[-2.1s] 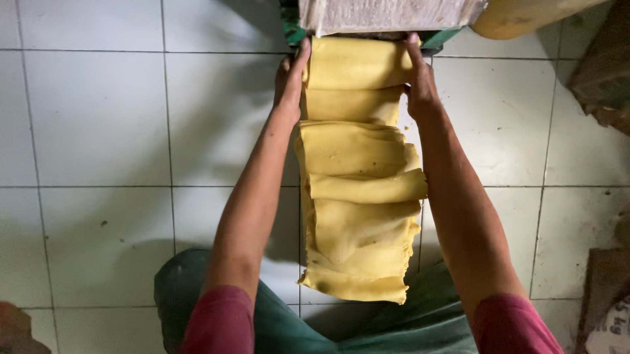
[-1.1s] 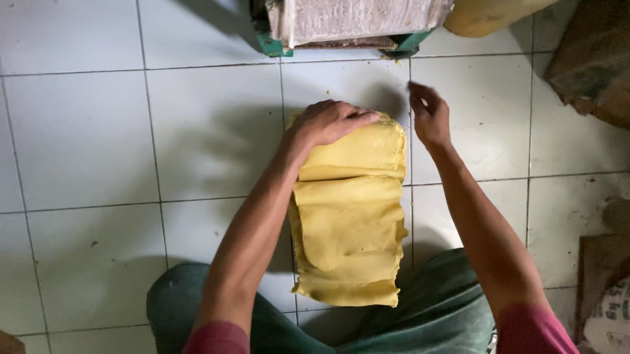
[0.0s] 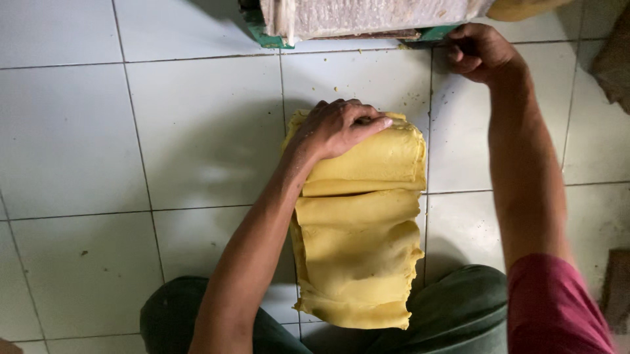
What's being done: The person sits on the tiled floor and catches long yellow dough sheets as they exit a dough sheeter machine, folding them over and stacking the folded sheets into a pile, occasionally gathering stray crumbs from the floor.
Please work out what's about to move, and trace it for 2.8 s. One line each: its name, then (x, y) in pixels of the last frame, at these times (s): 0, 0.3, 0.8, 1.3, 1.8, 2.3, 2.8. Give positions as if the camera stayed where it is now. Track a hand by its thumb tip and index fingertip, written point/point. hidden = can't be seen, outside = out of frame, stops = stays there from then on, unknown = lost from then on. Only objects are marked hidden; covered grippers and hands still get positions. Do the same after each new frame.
right hand: (453, 26)/(451, 37) (434, 40)/(443, 55) (418, 85)/(417, 58) (399, 74)/(392, 57) (408, 77)/(408, 51) (411, 77)/(412, 69) (496, 82)/(498, 84)

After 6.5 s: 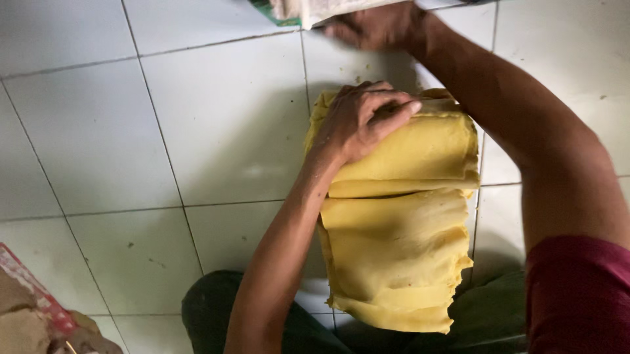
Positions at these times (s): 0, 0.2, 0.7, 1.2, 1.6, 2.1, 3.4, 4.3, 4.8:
long yellow dough sheet: (396, 208) (394, 208) (387, 200) (383, 201) (381, 200) (381, 193) (388, 179) (391, 158) (380, 201)
left hand: (416, 108)/(407, 106) (415, 104)/(408, 104) (393, 88)/(393, 86) (376, 83)/(375, 86) (390, 47)/(359, 1) (387, 75)/(382, 75) (350, 99)/(343, 83) (384, 62)/(375, 29) (432, 84)/(417, 29)
right hand: (319, 36)/(304, 10) (386, 51)/(370, 14) (361, 36)/(345, 22) (376, 39)/(361, 17) (577, 116)/(617, 81) (438, 50)/(418, 47) (402, 119)/(391, 88) (407, 92)/(421, 39) (507, 108)/(507, 57)

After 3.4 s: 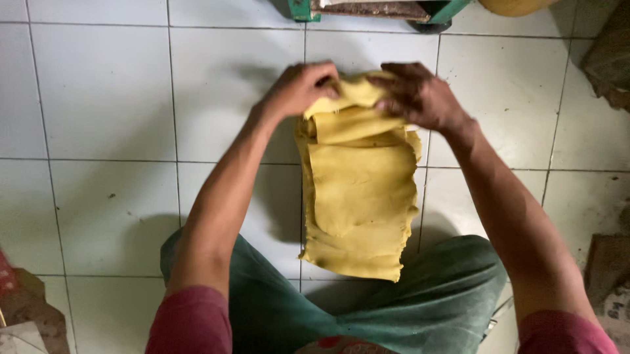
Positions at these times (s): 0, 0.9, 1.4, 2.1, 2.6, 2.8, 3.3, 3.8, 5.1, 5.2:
long yellow dough sheet: (358, 167) (362, 146) (356, 148) (370, 152) (374, 155) (375, 151) (370, 169) (367, 161) (389, 114) (363, 142)
left hand: (335, 96)/(331, 84) (364, 68)/(360, 44) (398, 52)/(391, 20) (375, 166)/(367, 142) (373, 160)/(367, 132) (373, 152)/(366, 126) (314, 118)/(304, 96) (368, 140)/(374, 122) (389, 129)/(393, 80) (370, 153)/(372, 128)
right hand: (375, 107)/(368, 85) (379, 91)/(391, 53) (439, 79)/(439, 48) (358, 52)/(359, 25) (361, 92)/(371, 48) (376, 86)/(383, 34) (367, 184)/(377, 149) (381, 86)/(396, 70) (512, 36)/outside (426, 128)/(440, 98)

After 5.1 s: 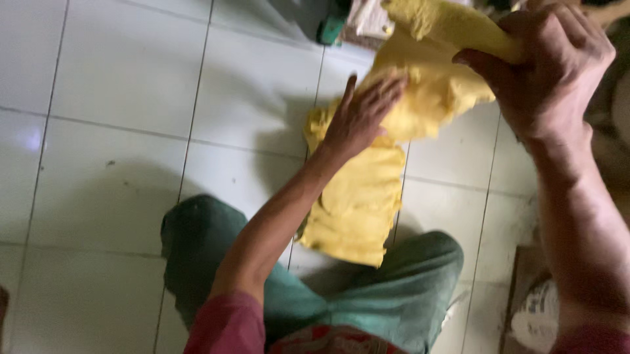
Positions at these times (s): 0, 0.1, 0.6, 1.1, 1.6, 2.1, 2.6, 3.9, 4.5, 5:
long yellow dough sheet: (394, 123) (367, 145) (359, 156) (358, 157) (360, 155) (410, 120) (382, 157) (365, 163) stops
left hand: (384, 140)/(393, 102) (367, 157)/(372, 136) (343, 154)/(351, 134) (342, 155)/(341, 138) (354, 138)/(346, 128) unknown
right hand: (485, 77)/(513, 46) (422, 133)/(436, 111) (369, 171)/(372, 152) (365, 163)/(365, 143) (372, 157)/(375, 136) (522, 40)/(531, 31) (479, 126)/(477, 116) (359, 202)/(352, 185) (356, 200)/(351, 184) (354, 200)/(351, 186)

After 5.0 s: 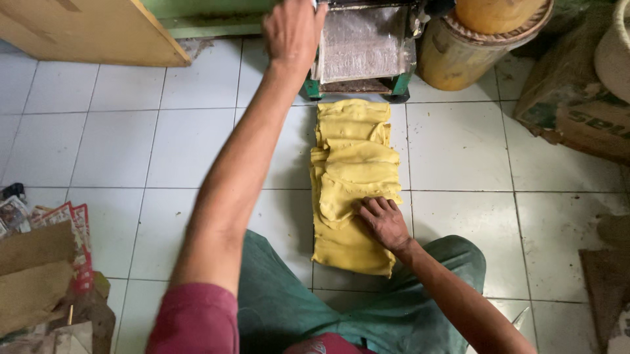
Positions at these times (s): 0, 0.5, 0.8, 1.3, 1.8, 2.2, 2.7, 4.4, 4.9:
black adjustment knob: (301, 8) (303, 12) (305, 15) (307, 23) (307, 27) (308, 29) hidden hidden (302, 16)
right hand: (364, 220)/(357, 207) (360, 221)/(354, 207) (358, 221)/(354, 206) (359, 222)/(357, 209) (361, 222)/(355, 207) (363, 221)/(358, 208) (368, 190)/(364, 180) unknown

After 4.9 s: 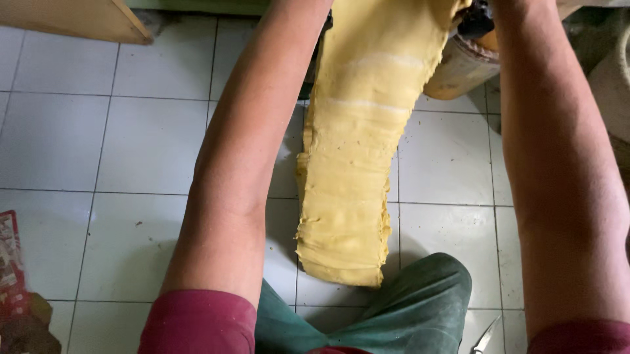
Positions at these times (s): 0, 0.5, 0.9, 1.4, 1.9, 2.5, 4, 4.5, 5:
long yellow dough sheet: hidden (359, 131) (361, 129) (362, 134) (361, 133) (380, 136) (377, 154) (400, 225) (380, 166)

